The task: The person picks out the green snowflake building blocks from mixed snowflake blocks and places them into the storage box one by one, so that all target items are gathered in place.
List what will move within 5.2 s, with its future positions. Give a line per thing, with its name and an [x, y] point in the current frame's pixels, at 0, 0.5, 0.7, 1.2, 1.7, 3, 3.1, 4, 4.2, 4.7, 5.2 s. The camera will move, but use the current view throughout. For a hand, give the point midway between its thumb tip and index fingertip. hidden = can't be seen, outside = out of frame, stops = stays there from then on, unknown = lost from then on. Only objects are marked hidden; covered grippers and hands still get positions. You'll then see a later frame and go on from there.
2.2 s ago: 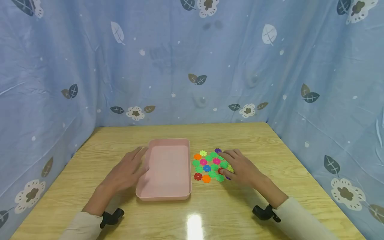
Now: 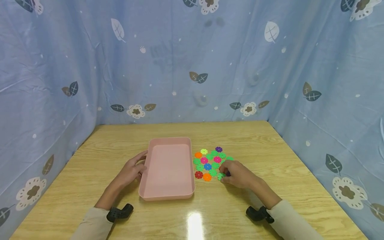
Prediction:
green snowflake block: [221, 176] [218, 171] [214, 171] [201, 167] [186, 167] [162, 179] [160, 180] [152, 182] stops
right hand: [223, 178] [220, 173] [218, 171] [204, 168] [188, 167] [163, 177] [162, 179] [157, 182] [157, 183] [156, 184] [159, 180]

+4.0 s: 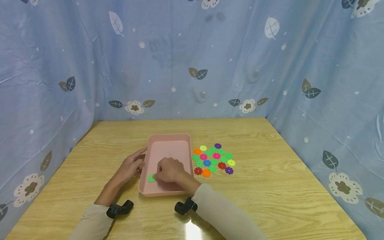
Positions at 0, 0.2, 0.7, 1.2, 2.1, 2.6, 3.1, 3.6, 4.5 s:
right hand: [157, 179] [156, 179] [156, 181] [158, 176] [187, 155] [201, 155] [201, 161] [200, 165] [202, 162]

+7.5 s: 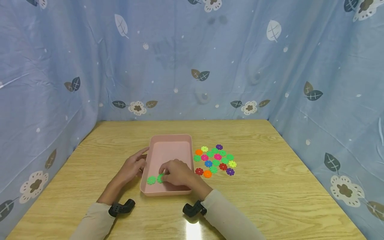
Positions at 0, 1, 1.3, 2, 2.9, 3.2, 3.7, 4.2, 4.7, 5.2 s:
right hand: [161, 179] [161, 180] [161, 180] [164, 171] [193, 158] [201, 160] [211, 166] [211, 170] stops

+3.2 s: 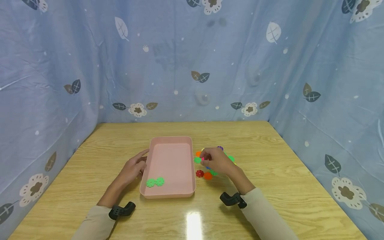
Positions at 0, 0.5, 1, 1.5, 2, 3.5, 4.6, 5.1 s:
green snowflake block: [214, 173] [214, 173] [214, 172] [214, 170] [215, 166] [196, 155] [175, 170] [171, 177]
right hand: [202, 162] [211, 168] [212, 172] [213, 173] [213, 172] [197, 153] [176, 168] [172, 176]

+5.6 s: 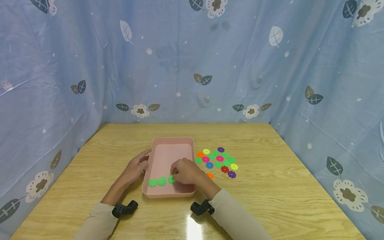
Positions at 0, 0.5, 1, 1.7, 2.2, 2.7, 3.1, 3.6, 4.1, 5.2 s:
right hand: [174, 178] [174, 180] [172, 180] [172, 171] [189, 154] [207, 148] [212, 149] [215, 154] [216, 152] [218, 152]

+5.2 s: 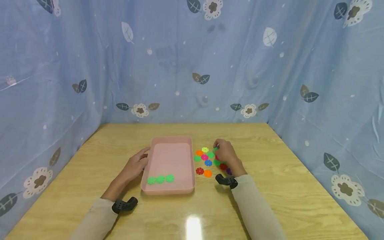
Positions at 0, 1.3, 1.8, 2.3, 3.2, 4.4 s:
green snowflake block: [216, 149] [199, 145] [187, 158] [182, 166] [179, 177] [179, 178]
right hand: [217, 150] [199, 144] [187, 157] [181, 164] [179, 176] [184, 162]

